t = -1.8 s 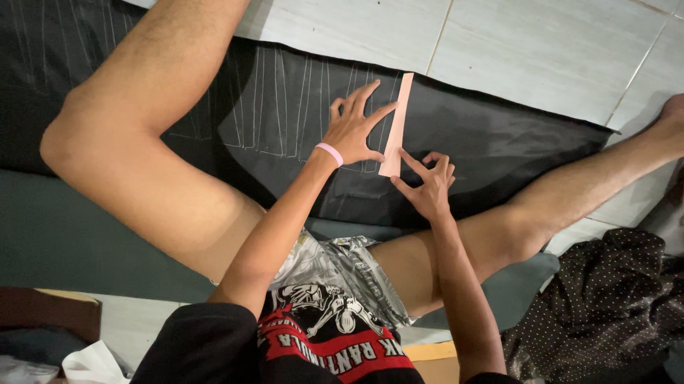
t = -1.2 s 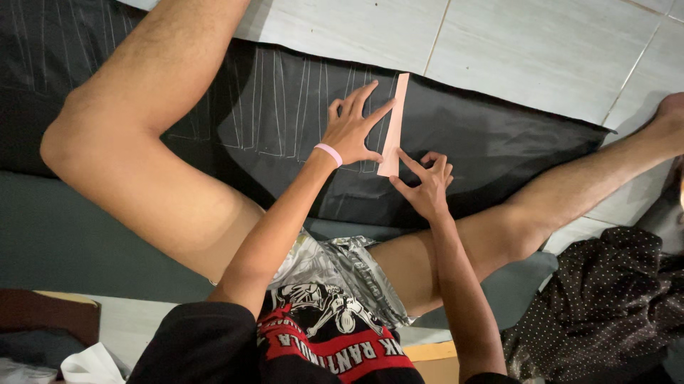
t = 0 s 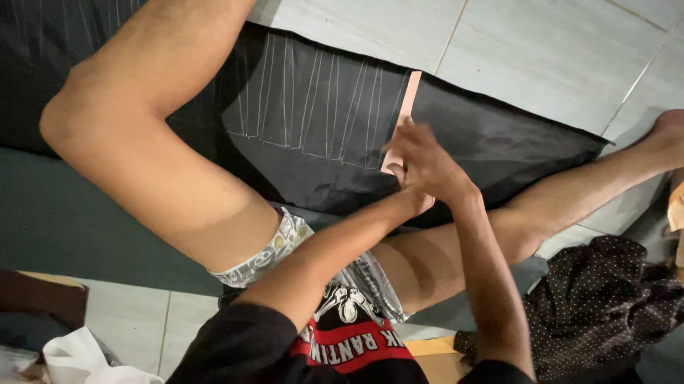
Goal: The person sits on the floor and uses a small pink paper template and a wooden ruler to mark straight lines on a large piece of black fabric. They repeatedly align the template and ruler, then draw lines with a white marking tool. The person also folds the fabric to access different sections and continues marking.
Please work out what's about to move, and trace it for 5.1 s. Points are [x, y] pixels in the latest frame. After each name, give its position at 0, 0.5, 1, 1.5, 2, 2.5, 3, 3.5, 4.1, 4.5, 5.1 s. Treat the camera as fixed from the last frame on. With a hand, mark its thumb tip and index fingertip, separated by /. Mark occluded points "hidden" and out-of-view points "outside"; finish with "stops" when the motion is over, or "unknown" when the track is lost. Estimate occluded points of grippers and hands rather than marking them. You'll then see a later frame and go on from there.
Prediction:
pink tapered paper template: [404, 117] [404, 119] [411, 105] [416, 121] [411, 129] [434, 153] [443, 144] [441, 136] [442, 132] [443, 133] [441, 125]
thin white marking pen: hidden hidden [442, 70] [418, 187] [443, 187] [472, 190] [499, 194] [495, 186] [496, 186] [495, 185] hidden
left hand: [402, 169]/[417, 142] [396, 165]/[419, 139] [416, 133]/[420, 115] [394, 159]/[425, 122] [397, 152]/[417, 139] [444, 161]/[429, 128] [427, 179]/[442, 118] [424, 173]/[440, 115] [426, 173]/[441, 114] [426, 176]/[441, 114] [426, 180]/[453, 151]
right hand: [397, 163]/[392, 151] [413, 148]/[405, 146] [453, 70]/[447, 69] [434, 207]/[422, 193] [464, 194]/[453, 188] [490, 173]/[491, 171] [430, 198]/[448, 165] [427, 189]/[440, 161] [430, 188]/[442, 159] [429, 189]/[442, 161] [441, 184]/[435, 166]

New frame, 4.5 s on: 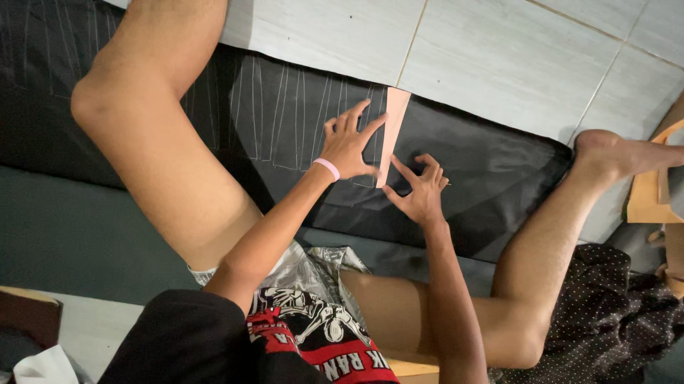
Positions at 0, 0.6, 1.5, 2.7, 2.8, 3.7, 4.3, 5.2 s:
pink tapered paper template: [391, 134] [392, 127] [392, 127] [392, 137] [392, 137] [423, 161] [419, 154] [411, 149]
thin white marking pen: [447, 183] hidden hidden [388, 195] [388, 195] [442, 204] [474, 210] [469, 207]
left hand: [378, 177]/[386, 115] [382, 182]/[406, 153] [391, 164]/[402, 137] [375, 177]/[392, 131] [376, 178]/[400, 133] [418, 170]/[409, 149] [403, 184]/[421, 132] [395, 183]/[416, 126]
right hand: [384, 191]/[394, 162] [386, 182]/[379, 164] [406, 99]/[399, 95] [399, 207]/[394, 200] [402, 203]/[394, 197] [436, 200]/[444, 186] [411, 205]/[422, 181] [403, 199]/[416, 177]

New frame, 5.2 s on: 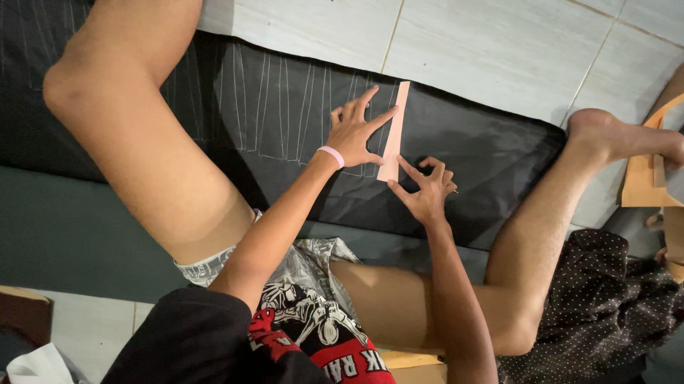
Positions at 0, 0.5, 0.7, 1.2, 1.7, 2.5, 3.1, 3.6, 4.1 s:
pink tapered paper template: [394, 133] [394, 131] [394, 132] [393, 131] [394, 125] [394, 123] [399, 109] [399, 130] [399, 132]
thin white marking pen: [455, 191] [455, 190] [454, 190] [454, 188] hidden hidden [418, 71] [421, 82] [391, 187]
left hand: [379, 169]/[398, 109] [378, 169]/[397, 108] [378, 170]/[396, 108] [379, 169]/[394, 107] [382, 158]/[403, 136] [381, 154]/[411, 126] [404, 138]/[408, 117] [387, 129]/[395, 108] [388, 138]/[397, 116]
right hand: [388, 185]/[401, 162] [388, 185]/[400, 161] [389, 185]/[400, 162] [387, 186]/[401, 161] [414, 140]/[406, 130] [418, 96]/[408, 92] [432, 67]/[422, 66] [438, 98]/[427, 87] [404, 197]/[396, 189]

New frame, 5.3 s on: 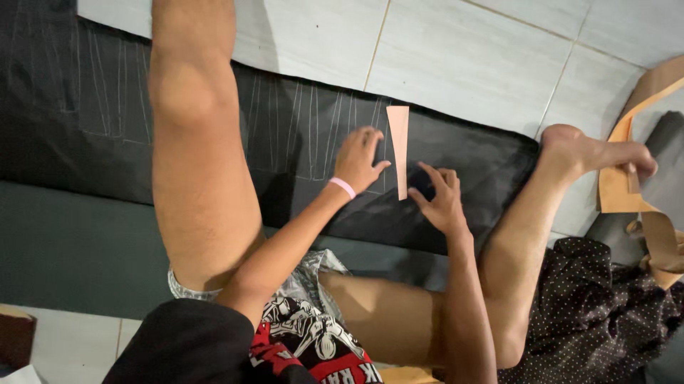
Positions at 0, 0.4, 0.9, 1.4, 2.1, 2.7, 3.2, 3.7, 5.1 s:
pink tapered paper template: [400, 149] [400, 146] [403, 144] [402, 144] [400, 144] [403, 136] [400, 141] [400, 140] [404, 132]
thin white marking pen: hidden [455, 196] [459, 195] [459, 195] [456, 196] [421, 190] [390, 184] hidden [428, 101]
left hand: [392, 167]/[384, 132] [391, 173]/[395, 122] [393, 176]/[400, 123] [393, 176]/[398, 122] [390, 178]/[396, 125] [403, 162]/[405, 137] [401, 193]/[411, 174] [404, 168]/[408, 154] [392, 158]/[401, 139]
right hand: [412, 192]/[422, 166] [395, 196]/[407, 169] [396, 196]/[407, 168] [399, 194]/[407, 168] [397, 196]/[406, 168] [408, 184]/[438, 149] [399, 180]/[393, 178] [413, 120]/[409, 121] [440, 115]/[433, 107]

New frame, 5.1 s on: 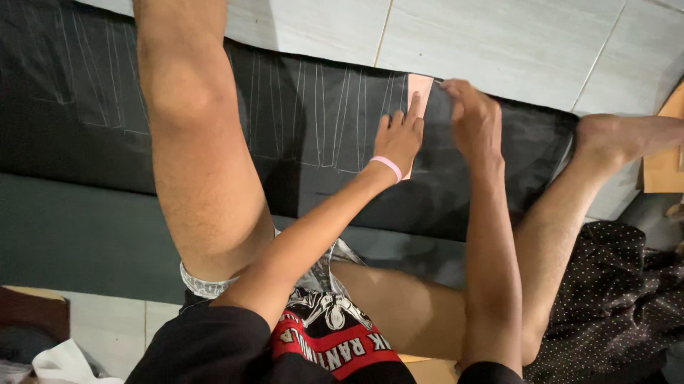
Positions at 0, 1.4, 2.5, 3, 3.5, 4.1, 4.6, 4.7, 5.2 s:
pink tapered paper template: [416, 112] [430, 153] [429, 152] [429, 152] [429, 152] [432, 144] stops
thin white marking pen: [441, 82] hidden hidden hidden hidden [492, 191] [492, 186] stops
left hand: [401, 143]/[411, 122] [435, 165]/[421, 141] [425, 206]/[436, 185] [423, 239]/[427, 219] [415, 225]/[401, 207] [399, 178]/[396, 161] [411, 158]/[413, 120] [411, 165]/[418, 121] [418, 177]/[434, 126]
right hand: [455, 97]/[447, 89] outside [604, 155]/outside [563, 237]/[644, 247] [465, 256]/[494, 251] [430, 184]/[440, 160] [427, 186]/[439, 159] stops

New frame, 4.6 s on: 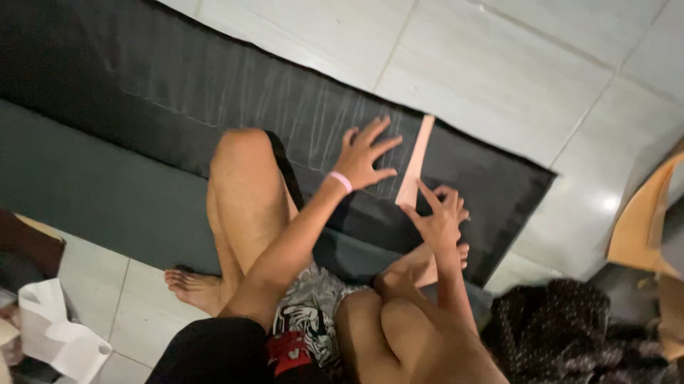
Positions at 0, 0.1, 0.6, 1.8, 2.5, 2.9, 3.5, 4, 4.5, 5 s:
pink tapered paper template: [416, 162] [415, 164] [419, 164] [418, 162] [419, 161] [420, 161] [425, 146] [423, 164] [421, 163] [408, 144]
thin white marking pen: [467, 219] [469, 220] [470, 219] [471, 219] [402, 198] [419, 168] [448, 119] [419, 216] [428, 217] [476, 213]
left hand: [393, 176]/[400, 139] [393, 182]/[406, 142] [398, 196]/[419, 149] [398, 199]/[420, 146] [407, 224]/[436, 200] [405, 224]/[441, 198] [433, 167]/[439, 157] [403, 197]/[426, 148] [400, 197]/[430, 162] [414, 162]/[401, 149]
right hand: [405, 207]/[421, 183] [404, 208]/[421, 184] [406, 211]/[420, 185] [406, 210]/[420, 184] [408, 191]/[405, 189] [416, 193]/[410, 185] [468, 120]/[457, 118] [434, 225]/[424, 212] [442, 225]/[431, 217] [501, 224]/[489, 222]

